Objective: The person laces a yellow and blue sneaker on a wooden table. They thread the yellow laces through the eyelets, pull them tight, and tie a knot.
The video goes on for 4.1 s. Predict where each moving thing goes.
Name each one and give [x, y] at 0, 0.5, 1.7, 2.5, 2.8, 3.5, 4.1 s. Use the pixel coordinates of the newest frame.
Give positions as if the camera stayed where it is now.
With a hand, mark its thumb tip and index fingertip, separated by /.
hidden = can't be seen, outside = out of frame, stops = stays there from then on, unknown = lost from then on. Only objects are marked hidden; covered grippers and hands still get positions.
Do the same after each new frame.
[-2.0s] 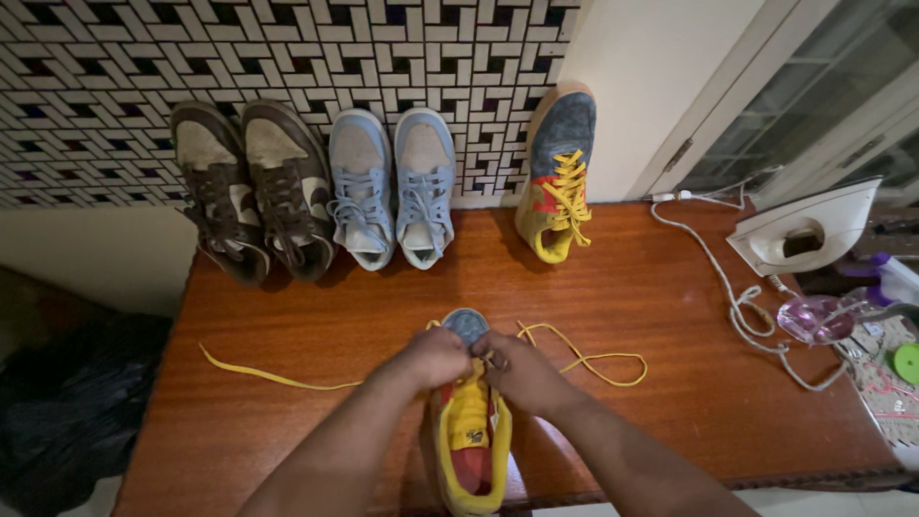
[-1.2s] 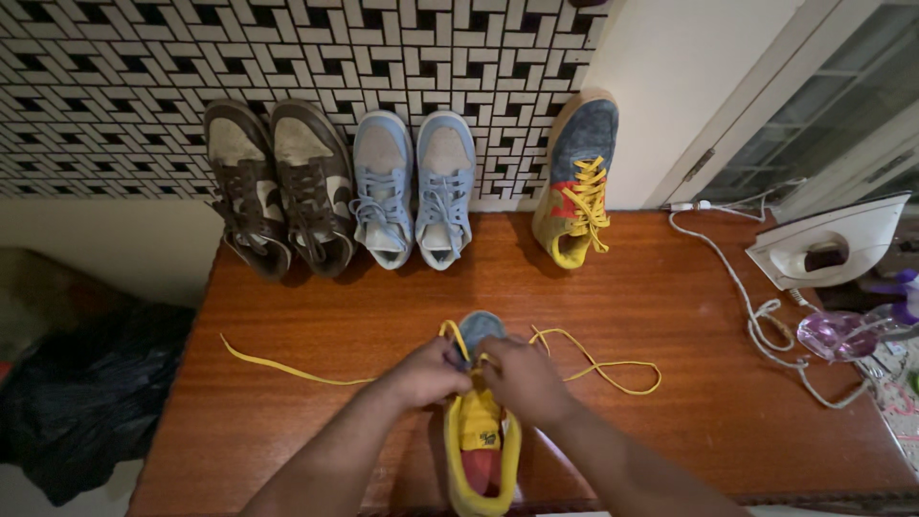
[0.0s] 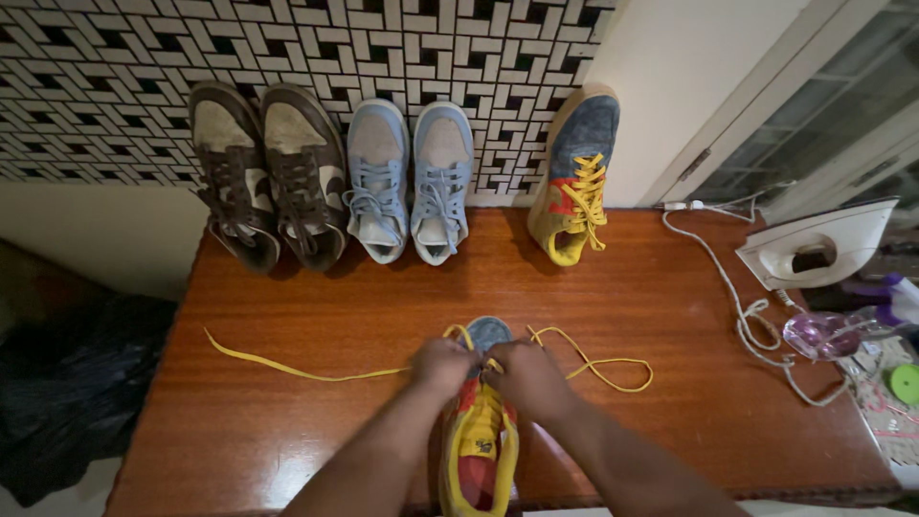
left hand: [476, 357]/[466, 370] [458, 346]/[455, 356] [423, 346]/[411, 362] [479, 375]/[463, 363] [465, 358]/[462, 366] [450, 372]/[448, 362] [451, 360]/[455, 360]

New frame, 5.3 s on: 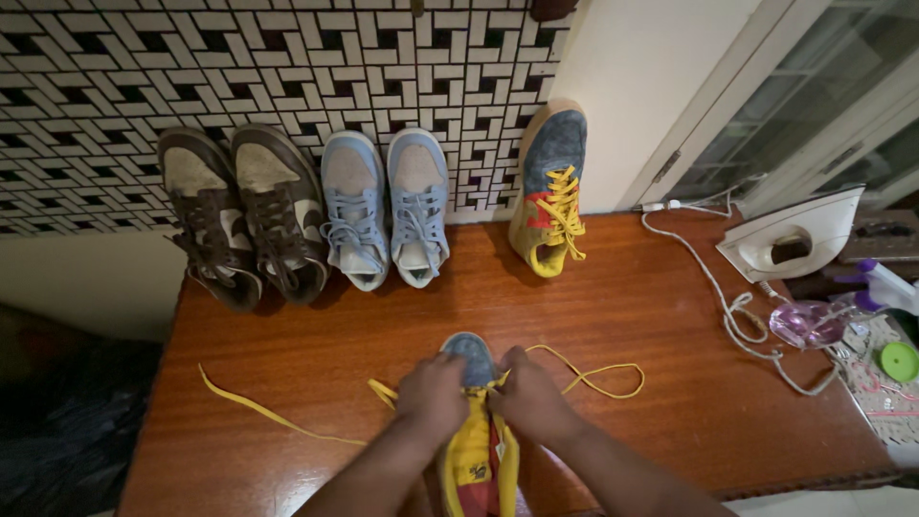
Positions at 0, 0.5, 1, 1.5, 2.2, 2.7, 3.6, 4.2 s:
yellow shoelace: [478, 389] [475, 385] [467, 391] [457, 392] [462, 389] [463, 388] [470, 419] outside
left hand: [454, 392]/[459, 372] [455, 404]/[460, 380] [462, 406]/[456, 396] [436, 394]/[422, 414] [436, 382]/[438, 387] [431, 370]/[432, 371] [382, 242]/[393, 245] outside
right hand: [491, 397]/[500, 370] [484, 392]/[495, 372] [473, 401]/[484, 400] [492, 387]/[494, 409] [483, 377]/[481, 381] [479, 371]/[480, 379] [556, 255]/[544, 262] outside/[733, 38]

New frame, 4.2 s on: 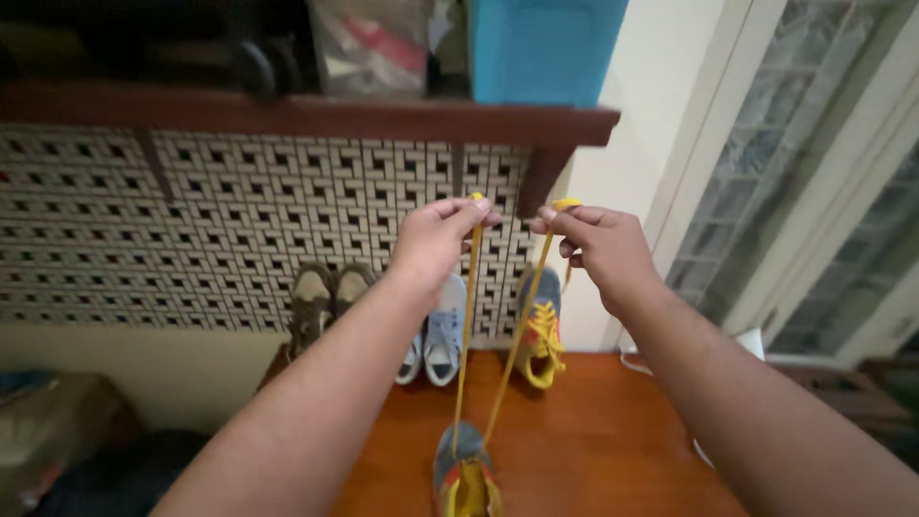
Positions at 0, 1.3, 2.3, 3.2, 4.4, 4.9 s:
yellow shoelace: [470, 449] [456, 468] [472, 453] stops
left hand: [485, 204]/[494, 213] [429, 162]/[436, 171] [464, 464]/[465, 446] [465, 470]/[473, 458] [466, 466]/[463, 466] [461, 466]/[459, 465]
right hand: [549, 214]/[539, 226] [608, 152]/[608, 162] [480, 473]/[471, 445] [474, 466]/[477, 456] [475, 461]/[475, 453] [474, 457]/[475, 456]

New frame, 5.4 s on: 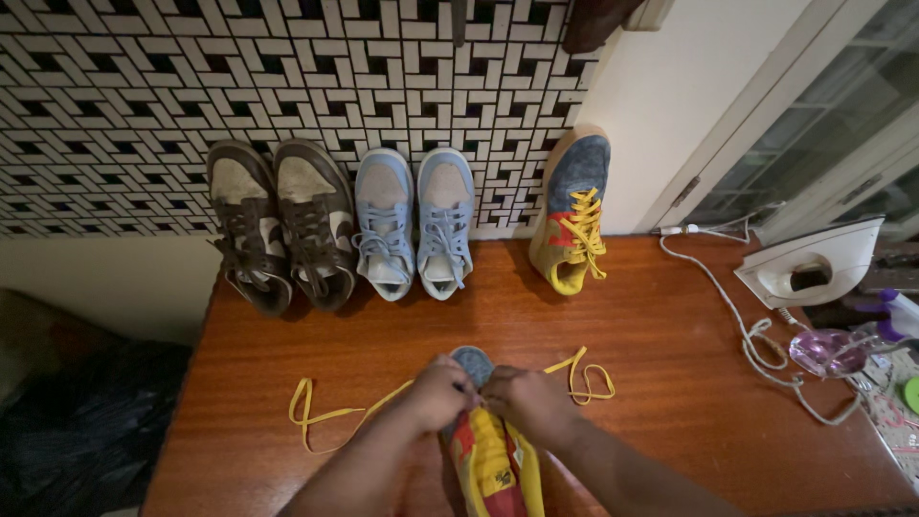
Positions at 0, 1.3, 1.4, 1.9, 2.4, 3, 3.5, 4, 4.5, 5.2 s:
yellow, blue and red sneaker: [487, 438] [493, 438] [492, 439] [496, 442] [492, 445] [495, 451] [498, 459] [496, 454] [502, 474] [502, 474]
left hand: [475, 404]/[471, 401] [464, 399]/[459, 395] [460, 404]/[459, 403] [433, 389]/[429, 388] [464, 383]/[462, 399] [491, 401]/[493, 394] [477, 409]/[487, 392] [471, 390]/[457, 410] [451, 384]/[453, 397] [470, 379]/[472, 383]
right hand: [487, 407]/[486, 399] [484, 408]/[472, 394] [481, 406]/[475, 397] [513, 379]/[509, 373] [507, 382]/[517, 401] [504, 399]/[506, 395] [504, 397]/[509, 398] [501, 390]/[511, 408] [508, 378]/[514, 383] [525, 381]/[526, 383]

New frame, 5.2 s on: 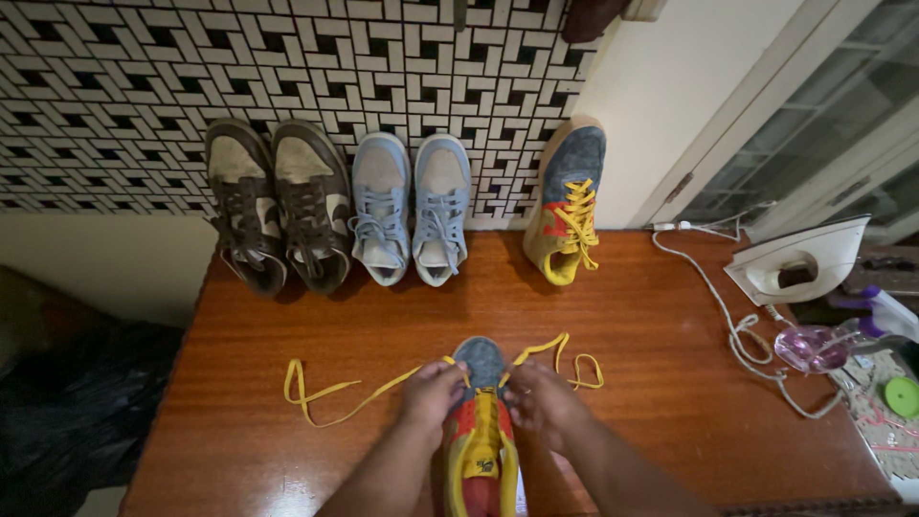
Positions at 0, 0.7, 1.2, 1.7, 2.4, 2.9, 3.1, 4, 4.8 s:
yellow, blue and red sneaker: [482, 431] [482, 431] [482, 431] [482, 431] [482, 431] [482, 431] [482, 431] [494, 443] [497, 444]
yellow shoelace: [485, 388] [488, 407] [570, 339] [792, 291] [628, 399] [496, 420] [493, 390] [501, 397] [509, 389]
left hand: [461, 366]/[462, 370] [441, 230]/[453, 233] outside unknown
right hand: [515, 370]/[516, 371] [571, 233]/[556, 245] outside unknown

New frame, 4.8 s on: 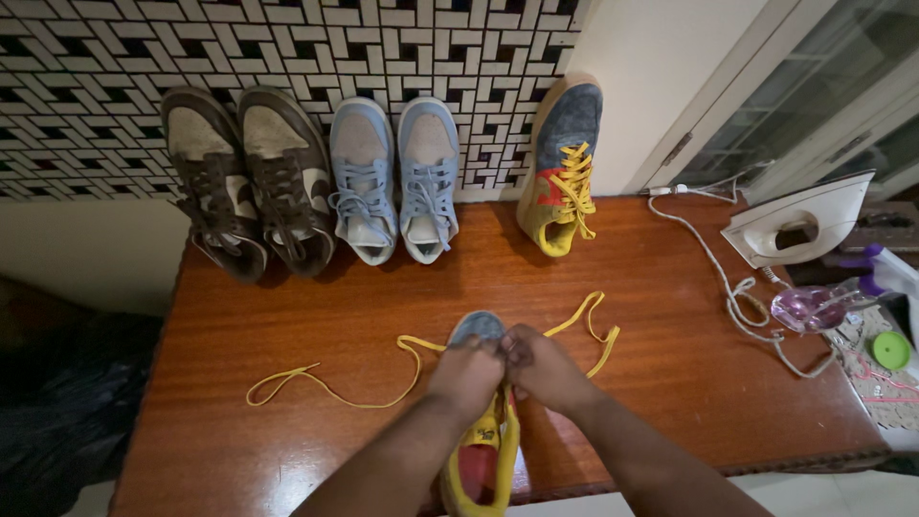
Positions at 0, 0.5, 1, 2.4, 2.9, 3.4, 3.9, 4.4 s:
yellow shoelace: [495, 359] [494, 359] [481, 361] [478, 369] [477, 363] [477, 360] [486, 360] [487, 363]
left hand: [487, 369]/[498, 356] [474, 374]/[488, 360] [458, 356]/[463, 350] [469, 365]/[460, 365] [462, 359]/[459, 363] [464, 357]/[467, 362] [484, 366]/[484, 355] [478, 372]/[474, 361]
right hand: [506, 371]/[503, 349] [504, 372]/[507, 351] [489, 373]/[481, 355] [487, 382]/[485, 365] [493, 374]/[491, 363] [493, 370]/[490, 362] [494, 372]/[492, 361] [492, 374]/[484, 360]

